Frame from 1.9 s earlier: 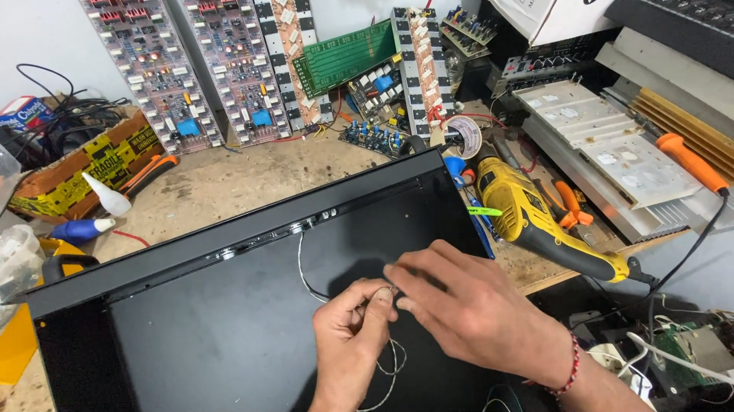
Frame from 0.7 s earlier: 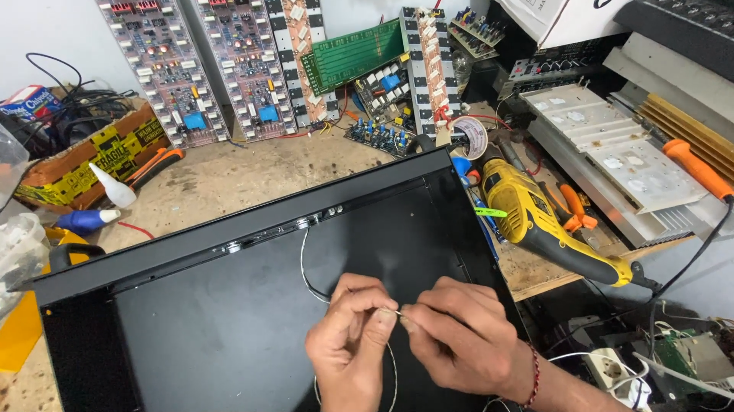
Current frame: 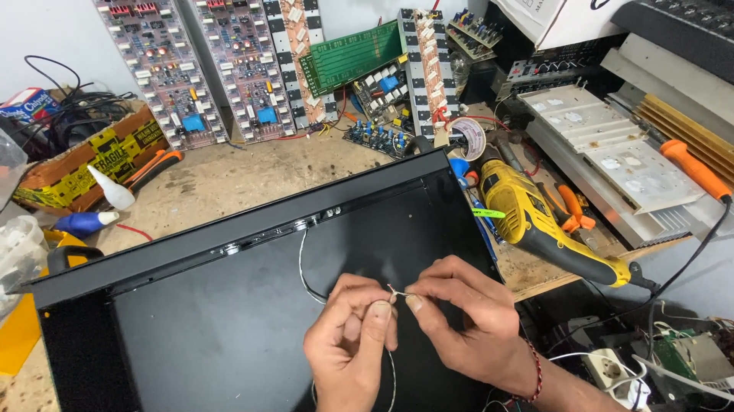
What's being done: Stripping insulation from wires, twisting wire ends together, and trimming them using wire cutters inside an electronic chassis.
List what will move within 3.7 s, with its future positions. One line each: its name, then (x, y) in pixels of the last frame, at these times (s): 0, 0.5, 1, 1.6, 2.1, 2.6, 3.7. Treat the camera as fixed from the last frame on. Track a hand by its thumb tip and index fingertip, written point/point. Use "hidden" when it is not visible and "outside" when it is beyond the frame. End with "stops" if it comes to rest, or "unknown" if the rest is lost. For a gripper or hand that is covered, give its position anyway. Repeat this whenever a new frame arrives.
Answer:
thin black-and-white twisted wire: (395, 294) (396, 302) (399, 312) (384, 302) (390, 308) (386, 298) (397, 299)
left hand: (384, 304)/(394, 304) (388, 309)/(396, 307) (395, 312)/(400, 309) (374, 301)/(378, 300) (391, 308)/(392, 307) (381, 299)/(385, 295) (392, 302)/(391, 276)
right hand: (415, 297)/(410, 288) (404, 302)/(404, 292) (403, 313)/(406, 311) (405, 306)/(394, 284) (401, 308)/(405, 316) (393, 302)/(398, 297) (410, 290)/(411, 308)

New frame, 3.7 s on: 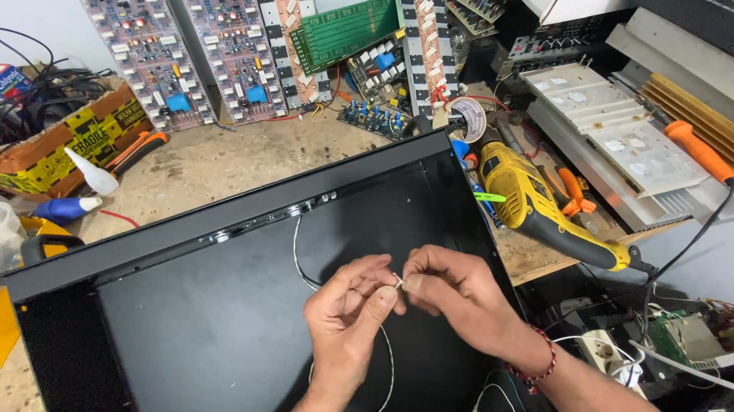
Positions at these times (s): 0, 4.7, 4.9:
thin black-and-white twisted wire: (397, 286) hidden (353, 270)

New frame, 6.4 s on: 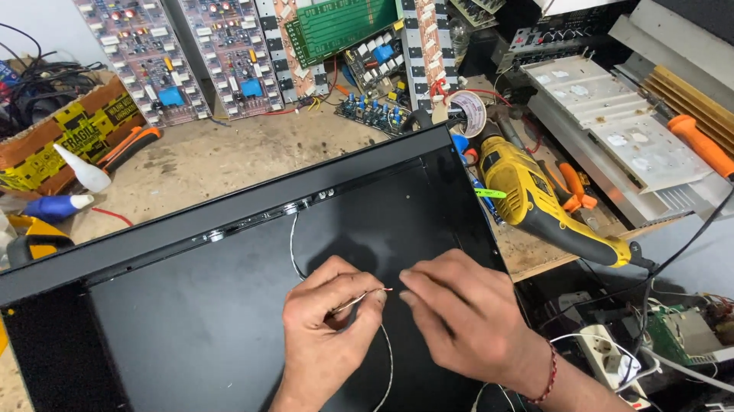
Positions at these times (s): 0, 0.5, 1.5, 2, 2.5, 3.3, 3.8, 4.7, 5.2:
thin black-and-white twisted wire: (378, 292) (382, 299) (390, 296) (389, 295) (394, 296) (347, 257) (337, 276) (357, 307) (371, 315)
left hand: (379, 291)/(388, 295) (383, 297)/(392, 303) (382, 293)/(391, 299) (383, 291)/(389, 293) (383, 294)/(392, 296) (342, 266)/(346, 239) (342, 262)/(341, 259) (311, 266)/(327, 245) (282, 276)/(295, 249)
right hand: (408, 291)/(406, 274) (403, 291)/(406, 297) (401, 295)/(407, 294) (419, 283)/(411, 270) (405, 293)/(407, 295) (363, 274)/(362, 246) (349, 253)/(352, 256) (373, 262)/(369, 249) (434, 222)/(424, 203)

